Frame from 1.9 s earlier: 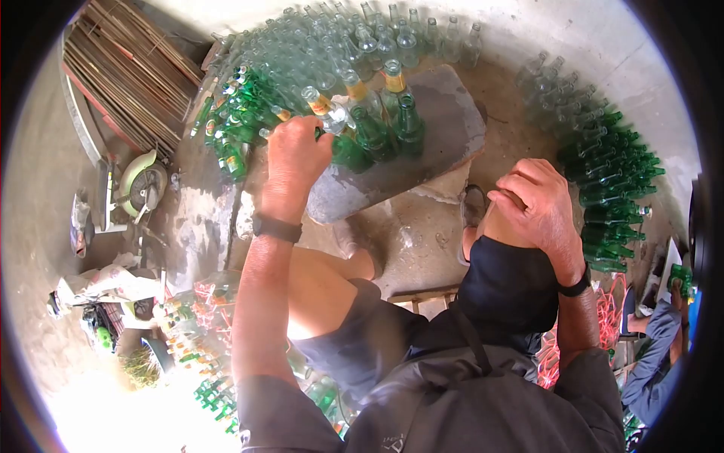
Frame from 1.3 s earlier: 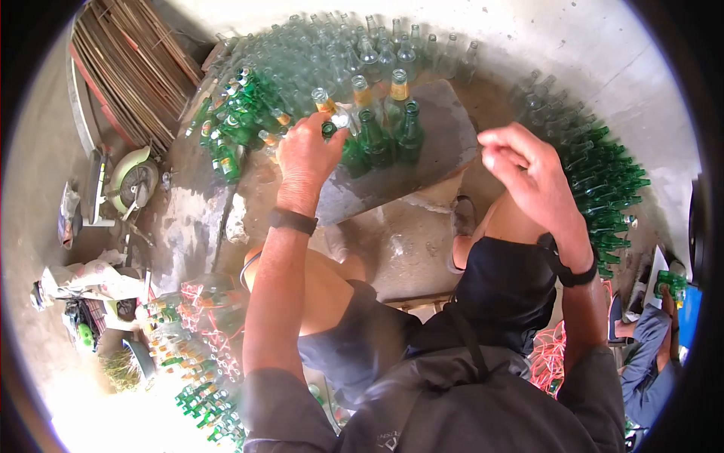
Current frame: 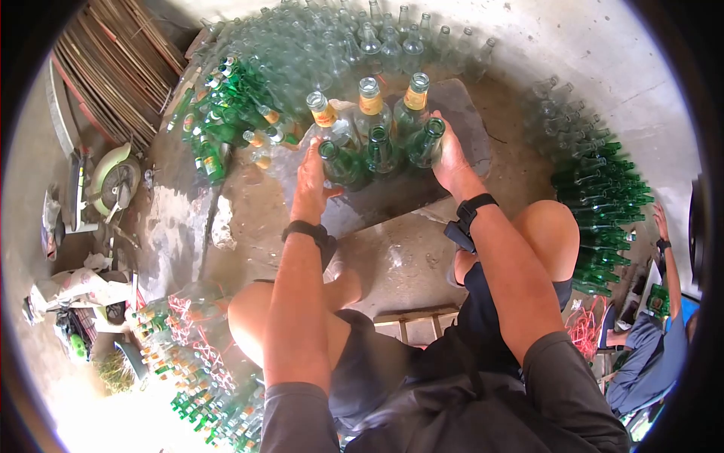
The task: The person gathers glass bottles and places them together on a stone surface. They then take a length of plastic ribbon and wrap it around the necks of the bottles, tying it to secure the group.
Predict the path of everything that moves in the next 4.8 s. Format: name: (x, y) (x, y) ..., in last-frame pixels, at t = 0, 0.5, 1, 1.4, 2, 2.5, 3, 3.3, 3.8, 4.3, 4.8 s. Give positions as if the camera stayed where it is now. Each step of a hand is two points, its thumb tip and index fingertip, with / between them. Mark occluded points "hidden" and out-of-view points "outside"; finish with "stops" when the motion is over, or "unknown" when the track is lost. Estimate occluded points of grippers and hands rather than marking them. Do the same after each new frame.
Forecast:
clear glass bottle: hidden hidden hidden hidden hidden hidden hidden hidden (305, 103) (294, 101) (255, 121)
left hand: (313, 140)/(326, 141) (317, 141)/(329, 142) (318, 141)/(330, 144) (316, 146)/(325, 143) (286, 133)/(289, 131) (230, 119)/(237, 114) (280, 106)/(272, 92) (287, 99)/(281, 81) (297, 98)/(290, 90) (280, 86)/(269, 81) (228, 100)/(215, 92)
right hand: (439, 111)/(418, 115) (431, 109)/(413, 115) (430, 110)/(412, 114) (431, 110)/(412, 115) (468, 86)/(449, 89) (488, 46)/(472, 41) (499, 51)/(487, 44) (497, 57)/(486, 51) (494, 70)/(483, 64) (494, 74)/(484, 73) (501, 72)/(490, 70)

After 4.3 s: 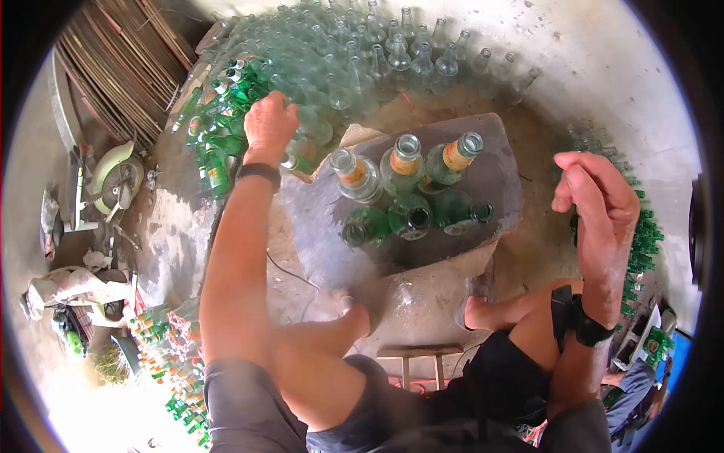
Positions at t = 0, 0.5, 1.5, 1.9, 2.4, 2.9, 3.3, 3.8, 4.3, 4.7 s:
clear glass bottle: (310, 122) (263, 161) (358, 290) (381, 280) (390, 277) (390, 275) (391, 277) (384, 272) stops
left hand: (294, 106)/(282, 98) (227, 142)/(210, 126) (346, 311)/(332, 289) (381, 298)/(367, 279) (394, 292)/(384, 276) (392, 289)/(380, 270) (393, 301)/(383, 264) (294, 225)/(286, 192) (279, 124)/(272, 101) (284, 109)/(278, 90)
right hand: (574, 171)/(560, 162) (585, 176)/(569, 162) (588, 179)/(571, 173) (588, 182)/(572, 177) (585, 183)/(570, 174) (581, 185)/(566, 178) (574, 182)/(558, 168) (576, 179)/(562, 170) (578, 175)/(567, 171) (578, 166)/(568, 162)

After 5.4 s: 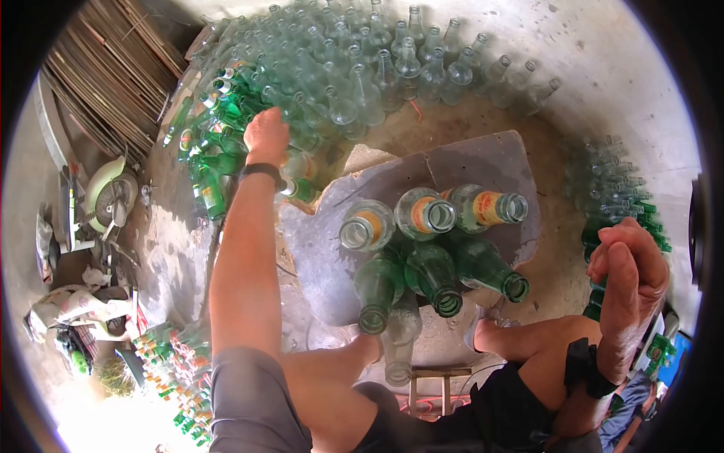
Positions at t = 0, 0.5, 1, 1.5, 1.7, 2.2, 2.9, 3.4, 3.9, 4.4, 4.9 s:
clear glass bottle: (300, 130) (290, 129) (265, 126) (158, 215) (156, 425) hidden (501, 369) (472, 333) (458, 322) stops
left hand: (285, 126)/(277, 115) (274, 123)/(265, 122) (235, 116)/(225, 112) unknown
right hand: (616, 246)/(603, 236) (614, 258)/(603, 247) (616, 285)/(608, 274) (645, 296)/(632, 276) (646, 292)/(632, 272) (646, 287)/(630, 268) (658, 286)/(641, 272) (654, 290)/(639, 273) (652, 291)/(638, 274) (646, 298)/(630, 272) (637, 290)/(623, 273)

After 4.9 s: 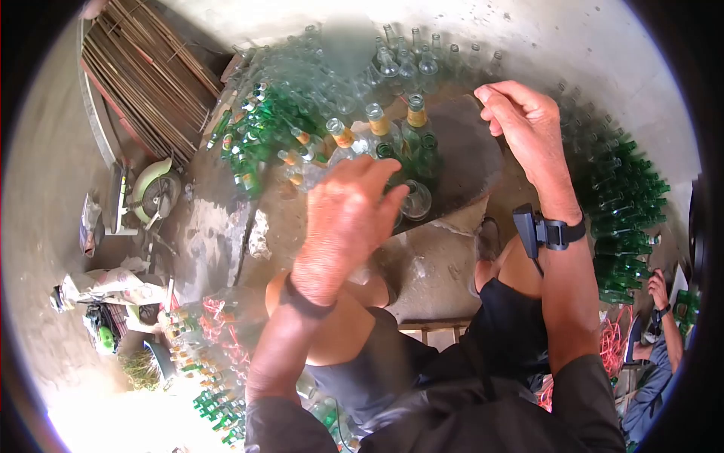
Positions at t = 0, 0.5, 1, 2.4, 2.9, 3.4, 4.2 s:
clear glass bottle: hidden hidden (323, 103) (297, 101) (248, 90) (416, 126) (490, 201)
left hand: (394, 188)/(391, 166) (299, 115)/(302, 105) (316, 104)/(310, 88) (274, 89)/(264, 85) (177, 65)/(174, 57) (237, 21)/outside (485, 184)/(484, 165)
right hand: (483, 90)/(479, 94) (487, 92)/(484, 95) (494, 90)/(491, 95) (487, 97)/(484, 98) (495, 90)/(490, 95) (506, 88)/(500, 93) (525, 86)/(516, 89)

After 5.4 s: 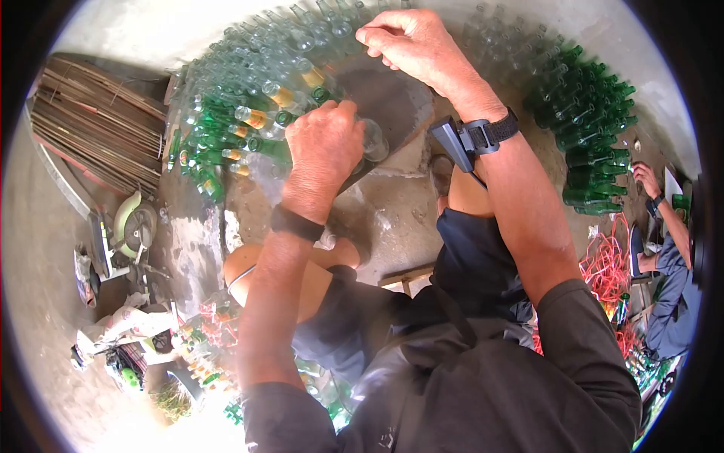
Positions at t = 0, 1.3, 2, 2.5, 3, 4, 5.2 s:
left hand: (359, 127)/(349, 112) (310, 153)/(296, 143) (294, 186)/(302, 185) (299, 182)/(315, 179) (298, 182)/(314, 178) (299, 182)/(314, 179) (275, 167)/(285, 154)
right hand: (361, 34)/(366, 40) (356, 61)/(355, 63) (386, 127)/(387, 135) (384, 122)/(380, 134) (383, 120)/(379, 134) (385, 121)/(383, 133) (356, 93)/(346, 97)

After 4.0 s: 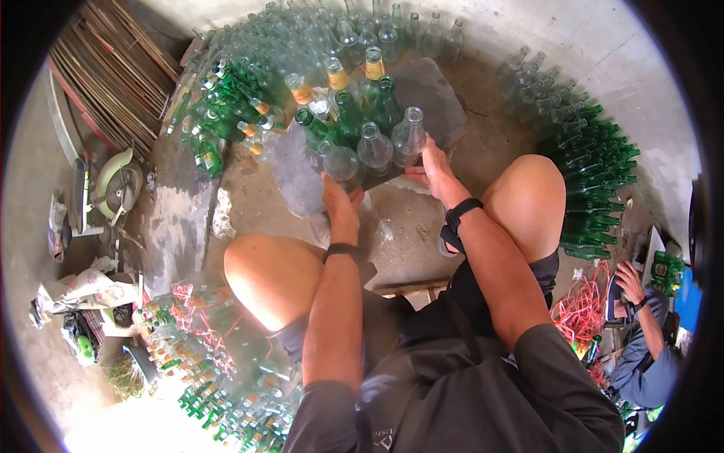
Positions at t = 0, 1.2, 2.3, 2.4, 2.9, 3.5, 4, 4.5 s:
clear glass bottle: (409, 137) (413, 145) (432, 144) stops
left hand: (322, 172)/(334, 174) (299, 151)/(310, 140) (296, 165)/(297, 167) (300, 168)/(302, 173) (317, 197)/(303, 180) (319, 192)/(318, 200) (339, 201)/(337, 211) (348, 205)/(345, 213)
right hand: (426, 132)/(415, 144) (404, 98)/(389, 99) (481, 72)/(468, 70) (530, 86)/(510, 76) (604, 229)/(598, 221) (522, 297)/(521, 293) (498, 310)/(499, 303) (491, 311)/(490, 308)

